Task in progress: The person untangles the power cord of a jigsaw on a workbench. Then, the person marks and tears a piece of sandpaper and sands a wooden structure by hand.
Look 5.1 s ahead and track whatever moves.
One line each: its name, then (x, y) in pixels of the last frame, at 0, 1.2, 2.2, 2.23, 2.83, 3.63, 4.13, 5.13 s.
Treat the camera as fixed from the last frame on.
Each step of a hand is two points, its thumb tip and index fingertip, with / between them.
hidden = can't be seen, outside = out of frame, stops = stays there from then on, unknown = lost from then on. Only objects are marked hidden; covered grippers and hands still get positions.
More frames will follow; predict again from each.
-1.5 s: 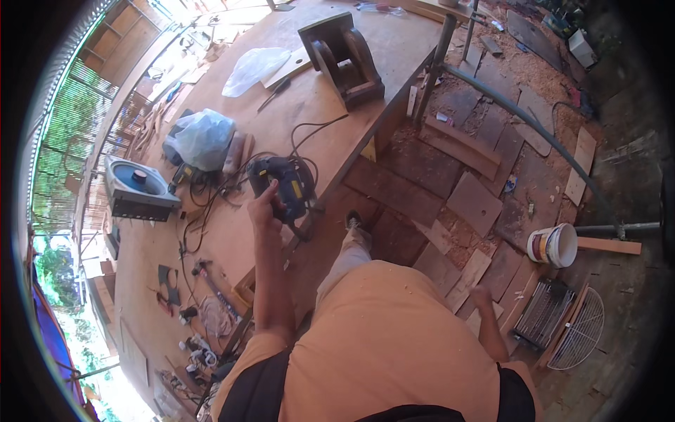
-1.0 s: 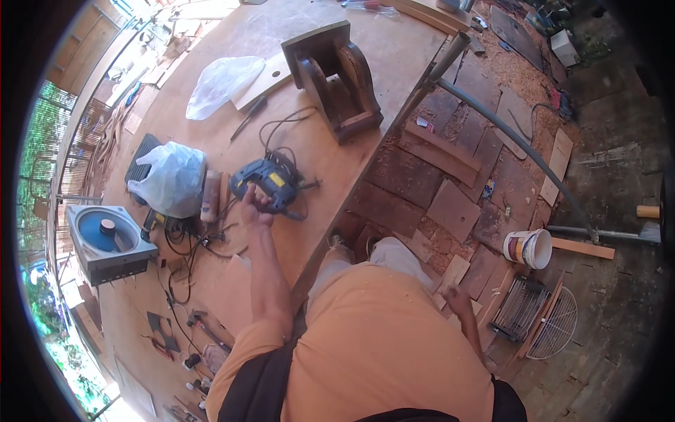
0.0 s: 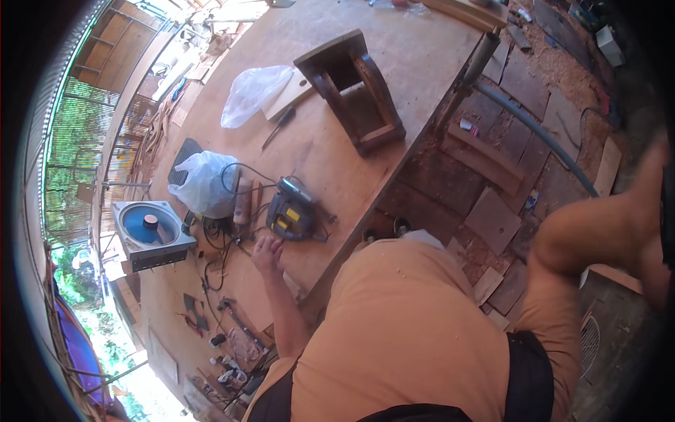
blue-and-yellow corded jigsaw: (292, 214) (292, 214) (292, 214) (292, 214) (292, 214) (292, 214) (287, 215) (287, 162)
dark wooden curved bracket: (351, 93) (351, 93) (351, 93) (351, 93) (351, 93) (351, 93) (351, 93) (332, 80)
dark-framed eyeglasses: hidden (385, 103) (313, 369) (316, 374) hidden hidden hidden hidden
left hand: (268, 237)/(267, 235) (286, 206)/(283, 187) (220, 409)/(202, 396) (220, 410)/(202, 397) (213, 414)/(207, 397) (301, 236)/(299, 240) (294, 232)/(297, 234) (304, 178)/(299, 177)
right hand: (553, 256)/(520, 189) (441, 82)/(432, 80) (455, 388)/(447, 343) (462, 391)/(454, 346) (482, 319)/(445, 263) (362, 185)/(369, 184) (362, 144)/(365, 159) (366, 120)/(366, 138)

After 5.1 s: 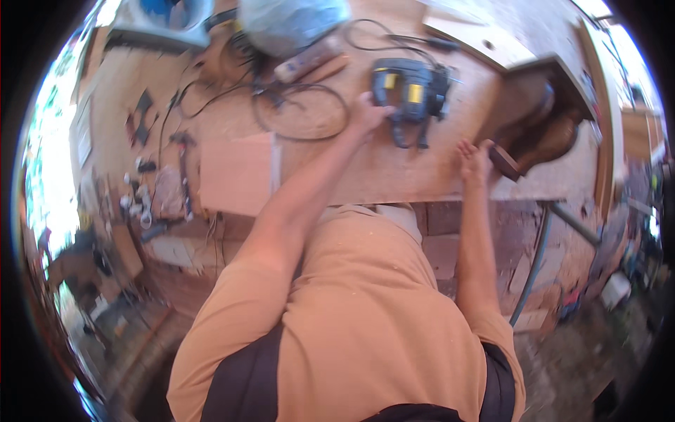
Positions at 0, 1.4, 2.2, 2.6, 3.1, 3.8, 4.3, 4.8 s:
stack of pinkish plywood squares: (237, 173) (231, 207) (232, 196) (221, 224) (225, 253) (217, 244) (235, 185) (237, 177)
pale plywood piece with curved line: hidden hidden hidden (224, 181) (238, 182) (238, 184) (355, 185) (345, 180)
left hand: (395, 112)/(390, 103) (222, 241)/(224, 238) (233, 214)/(245, 204) (227, 241)/(240, 223) (218, 273)/(228, 252) (209, 264)/(219, 245) (222, 192)/(228, 186) (225, 189)/(220, 185)
right hand: (490, 142)/(468, 143) (289, 154)/(290, 139) (247, 162)/(265, 149) (247, 236)/(242, 211) (254, 173)/(250, 139) (264, 177)/(272, 163) (366, 167)/(364, 152) (352, 155)/(347, 137)

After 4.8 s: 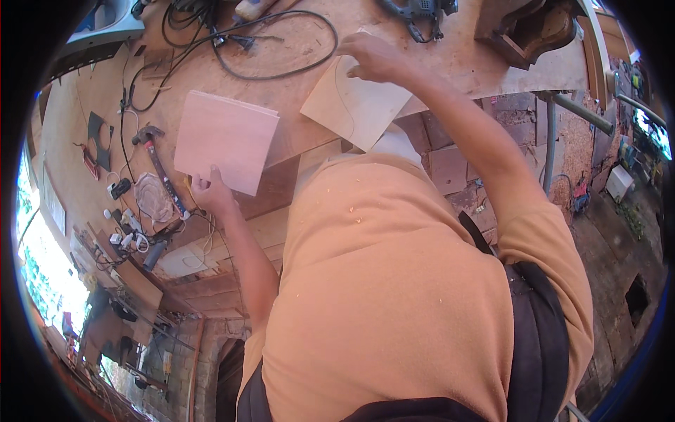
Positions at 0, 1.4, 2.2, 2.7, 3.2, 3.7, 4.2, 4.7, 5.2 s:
pale plywood piece with curved line: (356, 100) (349, 75) (353, 58) (350, 47) (356, 73) (365, 92) (377, 93) (375, 91) (373, 86)
left hand: (215, 164)/(207, 163) (324, 100)/(317, 86) (325, 86)/(322, 72) (316, 75)/(316, 59) (316, 90)/(318, 77) (330, 114)/(323, 108) (339, 105)/(333, 95) (320, 133)/(314, 135) (317, 176)/(316, 173)
right hand: (353, 73)/(342, 56) (380, 103)/(380, 102) (395, 86)/(389, 77) (407, 78)/(398, 67) (385, 109)/(391, 107) (399, 117)/(405, 115) (402, 125)/(408, 125) (399, 122)/(400, 124) (431, 139)/(433, 142)

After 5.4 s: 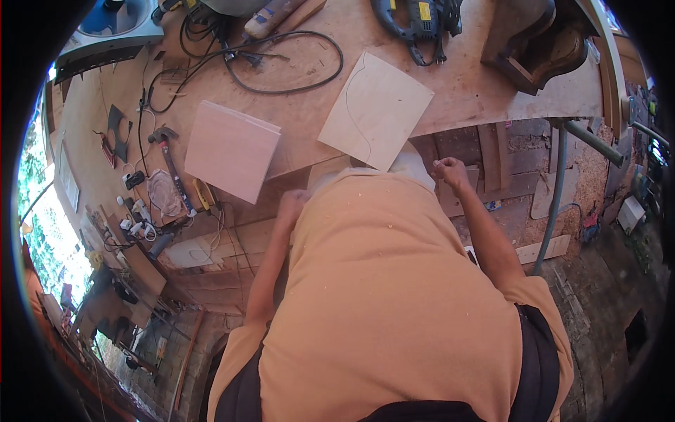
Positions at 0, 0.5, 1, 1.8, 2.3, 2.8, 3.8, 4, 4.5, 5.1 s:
left hand: (307, 195)/(307, 197) (310, 207)/(311, 199) (316, 196)/(314, 191) (310, 199)/(308, 193) (297, 182)/(296, 176) (302, 206)/(301, 200) (309, 219)/(308, 211) (311, 220)/(310, 212) stops
right hand: (435, 162)/(437, 165) (432, 149)/(435, 153) (432, 147)/(434, 152) (429, 146)/(436, 145) (431, 149)/(436, 152) (437, 153)/(439, 156) (439, 149)/(441, 152) (439, 150)/(441, 153) (439, 151)/(440, 154) (470, 198)/(432, 167)

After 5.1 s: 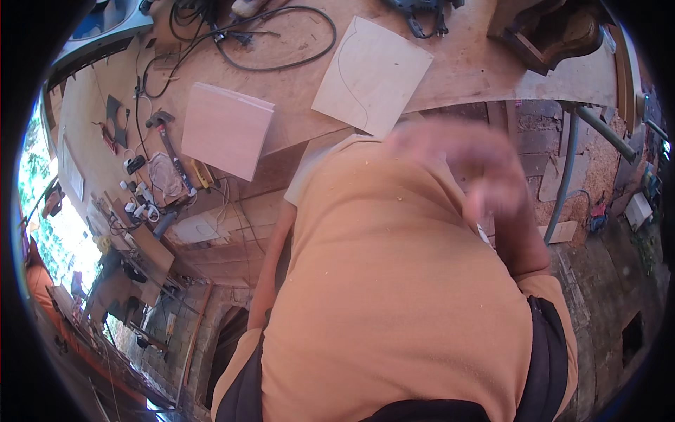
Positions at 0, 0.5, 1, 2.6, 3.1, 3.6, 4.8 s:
blue-and-yellow corded jigsaw: (424, 8) (424, 8) (424, 8) (424, 8) (424, 8) (424, 8) outside
dark pen: hidden (278, 211) (271, 206) (286, 129) (252, 198) (278, 185) hidden
left hand: (310, 198)/(309, 188) (287, 213)/(289, 207) (257, 210)/(259, 205) (306, 123)/(318, 120) (270, 191)/(275, 196) (287, 173)/(288, 174) (332, 209)/(327, 200)
right hand: (460, 185)/(419, 149) (338, 222)/(325, 210) (362, 148)/(362, 135) (335, 128)/(336, 128) (428, 144)/(438, 136) (428, 121)/(437, 115) (437, 17)/(445, 12)

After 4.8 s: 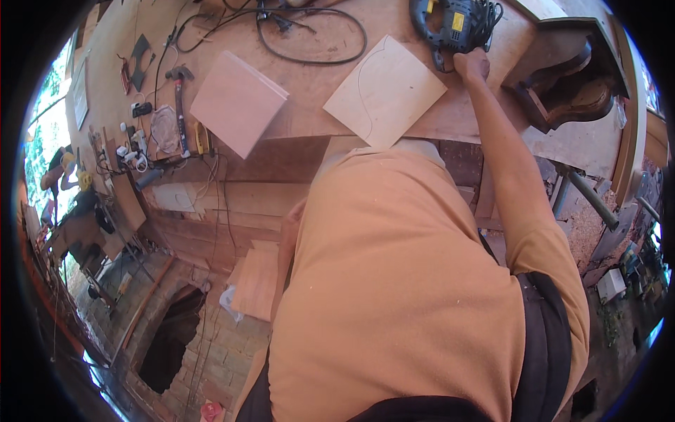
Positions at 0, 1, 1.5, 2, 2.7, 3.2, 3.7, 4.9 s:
blue-and-yellow corded jigsaw: (451, 21) (450, 19) (444, 9) (442, 9) (436, 7) (456, 7) (434, 11) (241, 120)
left hand: (312, 207)/(310, 199) (299, 205)/(294, 197) (295, 205)/(291, 196) (343, 82)/(338, 71) (409, 9)/outside outside (390, 24)/(385, 14) (217, 148)/(212, 134)
right hand: (462, 57)/(470, 55) (463, 32)/(457, 37) (452, 24)/(447, 29) (458, 67)/(469, 67) (449, 83)/(469, 75) (448, 84)/(468, 75) (450, 84)/(469, 75) (342, 21)/outside

